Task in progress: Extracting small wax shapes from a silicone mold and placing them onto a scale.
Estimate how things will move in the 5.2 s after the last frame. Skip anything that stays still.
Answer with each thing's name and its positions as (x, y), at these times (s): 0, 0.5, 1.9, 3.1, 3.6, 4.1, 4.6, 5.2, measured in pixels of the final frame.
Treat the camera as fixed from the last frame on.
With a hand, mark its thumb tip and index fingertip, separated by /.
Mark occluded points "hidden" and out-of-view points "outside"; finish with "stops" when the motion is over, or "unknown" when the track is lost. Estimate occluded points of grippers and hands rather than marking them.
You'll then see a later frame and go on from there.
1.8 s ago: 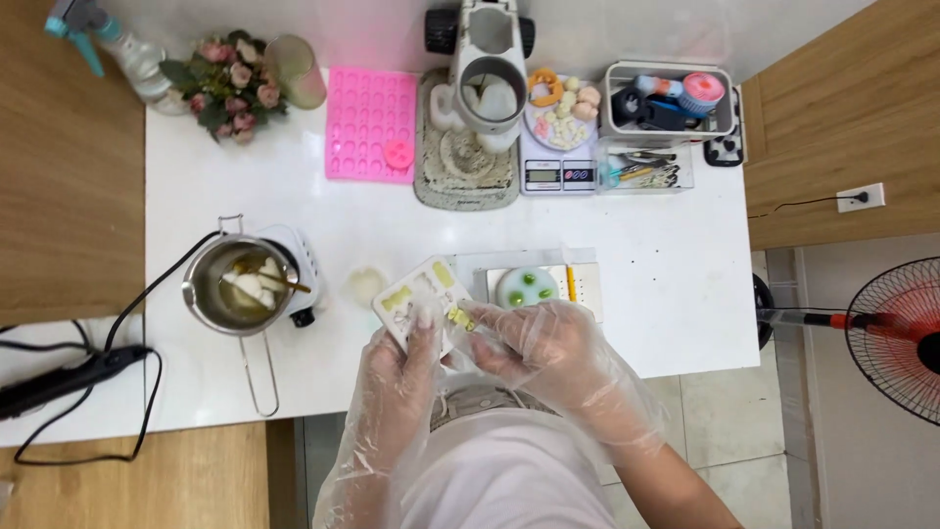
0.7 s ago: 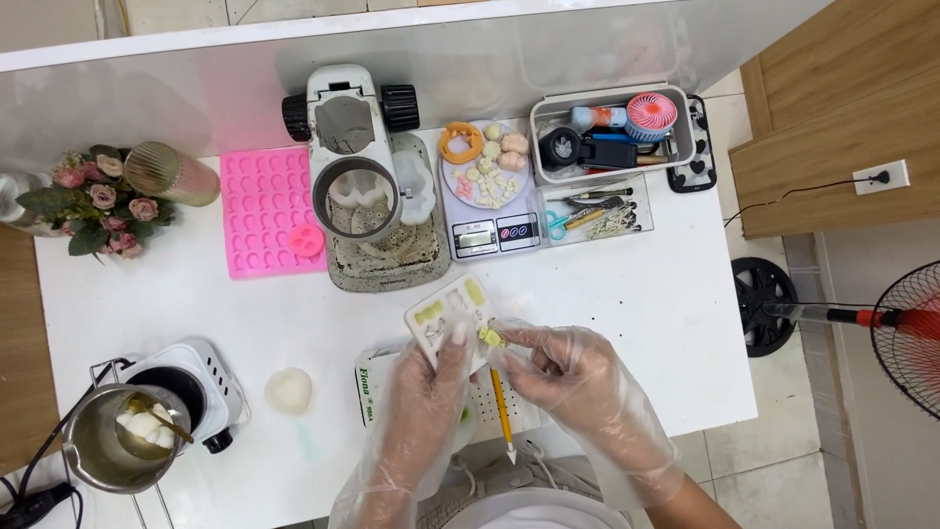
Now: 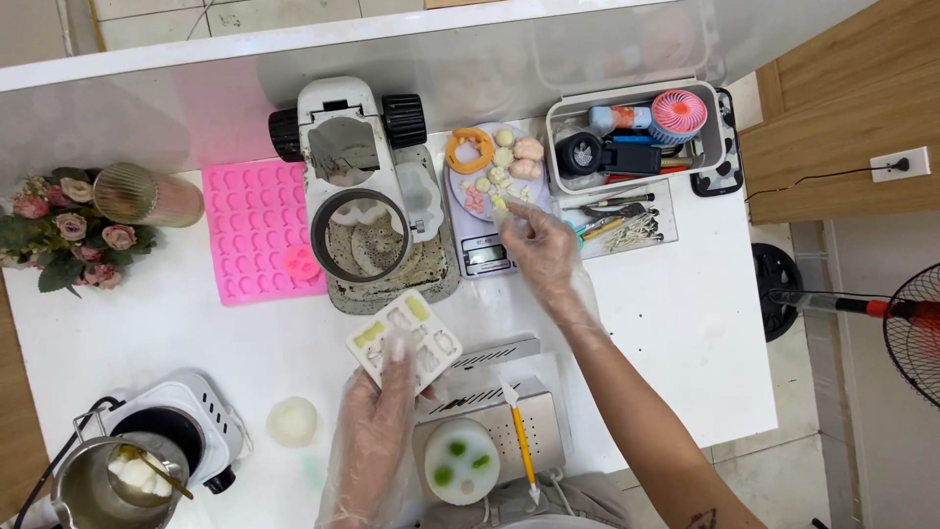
white silicone mold: (404, 342) (403, 341) outside outside (259, 520) (208, 522) outside (200, 495)
small yellow wax shape: (417, 307) (416, 305) outside (261, 504) (296, 456) (325, 416) hidden hidden
small yellow wax shape: (369, 334) (369, 334) outside outside outside (177, 526) outside (174, 507)
left hand: (401, 344)/(434, 359) (406, 347)/(431, 354) outside outside/(247, 514) (250, 523)/(261, 502) (183, 514)/(222, 494) outside/(176, 514) (206, 512)/(214, 468)
right hand: (506, 225)/(514, 206) (510, 227)/(519, 198) outside outside/(284, 481) (288, 506)/(298, 475) (324, 433)/(331, 422) (328, 396)/(348, 389) (242, 511)/(232, 470)

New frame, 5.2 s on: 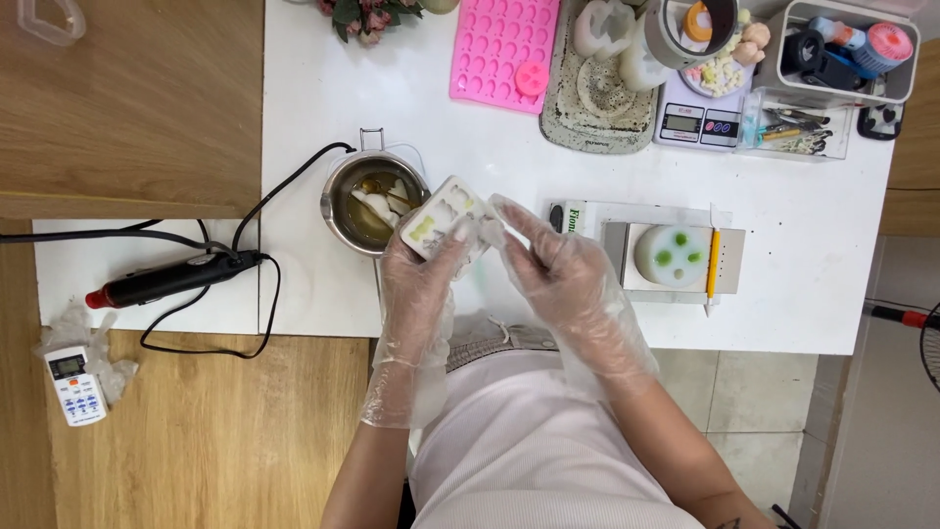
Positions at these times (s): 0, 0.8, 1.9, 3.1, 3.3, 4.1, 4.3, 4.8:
white silicone mold: (446, 225) (477, 237) (477, 215) (475, 270) (473, 258) (479, 248) (480, 245) (461, 234)
small yellow wax shape: (421, 228) (456, 252) (459, 221) (495, 243) (504, 240) (514, 236) (514, 230) (492, 226)
left hand: (463, 233)/(451, 212) (498, 252)/(480, 220) (496, 229)/(469, 205) (476, 281)/(469, 229) (475, 251)/(469, 225) (492, 247)/(484, 229) (493, 243)/(488, 229) (468, 232)/(457, 219)
right hand: (507, 235)/(509, 197) (517, 242)/(515, 207) (514, 217)/(519, 187) (510, 227)/(499, 211) (510, 249)/(505, 225) (515, 260)/(515, 242) (514, 252)/(514, 240) (499, 236)/(500, 236)

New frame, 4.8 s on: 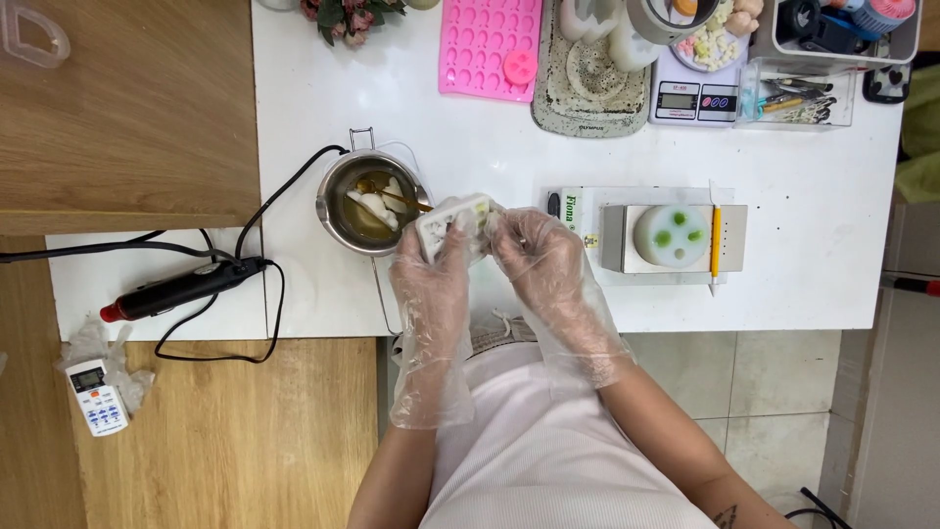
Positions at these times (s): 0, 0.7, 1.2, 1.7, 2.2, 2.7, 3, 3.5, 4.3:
white silicone mold: (455, 229) (416, 237) (437, 232) (445, 233) (454, 226) (455, 231) (451, 228) (386, 248) outside
left hand: (462, 227)/(450, 215) (417, 223)/(408, 215) (434, 215)/(426, 214) (457, 219)/(451, 206) (465, 224)/(456, 207) (464, 231)/(455, 213) (458, 225)/(449, 209) (368, 224)/(363, 224) outside
right hand: (493, 229)/(495, 228) (495, 210)/(494, 205) (487, 234)/(484, 211) (482, 229)/(483, 208) (487, 222)/(494, 207) (490, 226)/(496, 209) (486, 223)/(491, 204) (480, 211)/(481, 207) (508, 207)/(485, 194)

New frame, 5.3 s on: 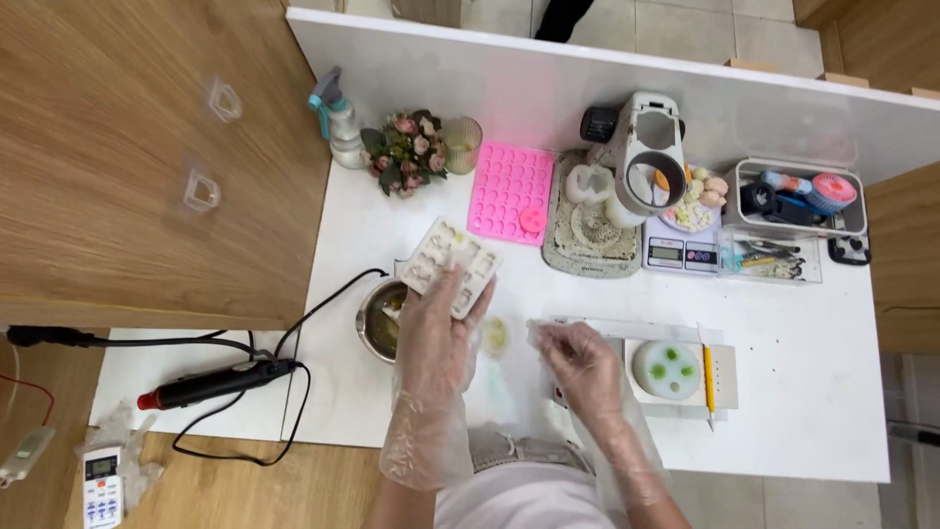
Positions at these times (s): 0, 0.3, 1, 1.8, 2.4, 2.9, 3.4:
white silicone mold: (449, 267) (463, 290) (484, 307) (501, 319) (496, 319) (476, 324) (434, 326)
left hand: (457, 272)/(455, 250) (483, 305)/(467, 279) (496, 316)/(492, 298) (514, 328)/(513, 308) (510, 331)/(508, 317) (484, 329)/(481, 312) (431, 322)/(438, 328)
right hand: (540, 348)/(540, 338) (543, 326)/(542, 305) (523, 313)/(526, 287) (533, 321)/(529, 308) (525, 316)/(525, 312) (508, 324)/(511, 307) (505, 338)/(502, 329)

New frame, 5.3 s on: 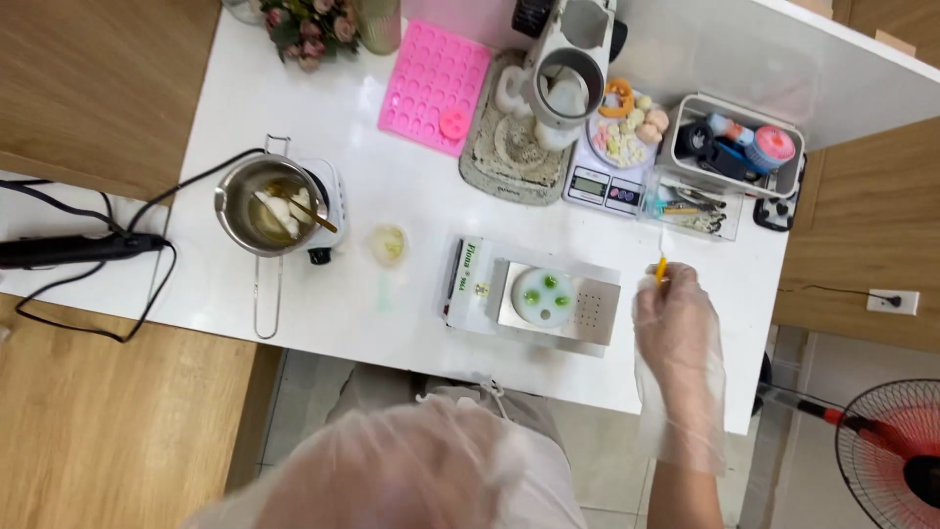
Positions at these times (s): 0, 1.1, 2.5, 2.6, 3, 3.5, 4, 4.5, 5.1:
white silicone mold: hidden (385, 321) (398, 278) (396, 278) (393, 273) (395, 259) (396, 254) stops
yellow-handled sculpting tool: (661, 267) (441, 214) (424, 316) (422, 315) (420, 307) (425, 290) (429, 284) (424, 290) (432, 279)
right hand: (643, 285)/(654, 279) (425, 224)/(439, 218) (421, 323)/(422, 327) (418, 322)/(419, 327) (420, 314)/(420, 323) (424, 297)/(426, 307) (428, 289)/(427, 303) (425, 297)/(426, 303) (430, 288)/(433, 295)

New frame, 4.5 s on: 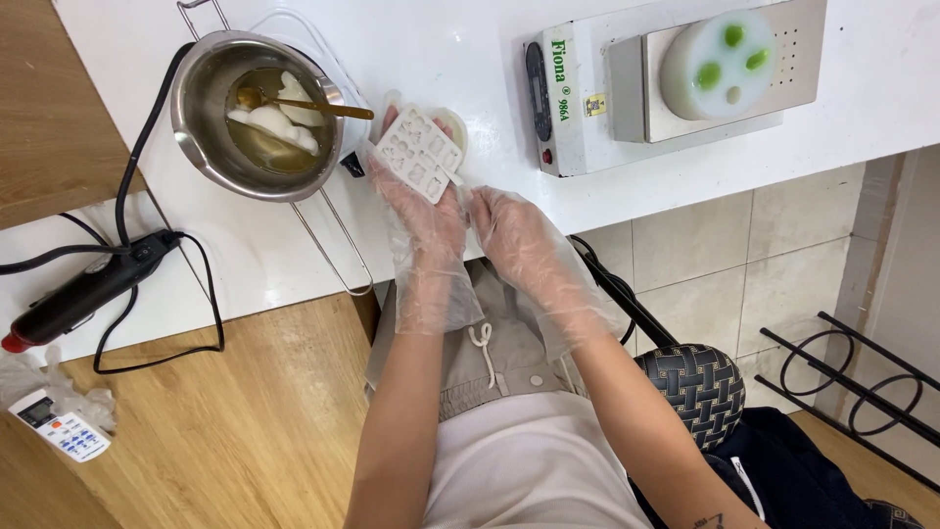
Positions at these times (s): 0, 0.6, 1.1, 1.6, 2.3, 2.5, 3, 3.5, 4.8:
white silicone mold: (419, 153) (414, 151) (419, 149) (421, 148) (417, 141) (424, 144) (426, 139) (417, 167) (416, 179)
yellow-handled sculpting tool: (464, 188) (469, 170) (469, 170) (474, 172) (479, 167) (482, 160) (470, 166) (479, 160) (479, 196)
left hand: (365, 156)/(392, 113) (354, 155)/(386, 111) (359, 150)/(391, 108) (365, 139)/(393, 106) (362, 124)/(405, 99) (370, 125)/(411, 99) (371, 124)/(409, 95) (372, 157)/(379, 135) (375, 173)/(374, 160)
right hand: (475, 197)/(476, 204) (477, 183)/(481, 190) (474, 181)/(479, 189) (483, 182)/(488, 192) (487, 178)/(490, 181) (492, 175)/(493, 174) (478, 178)/(481, 189) (484, 163)/(482, 185) (484, 193)/(477, 229)

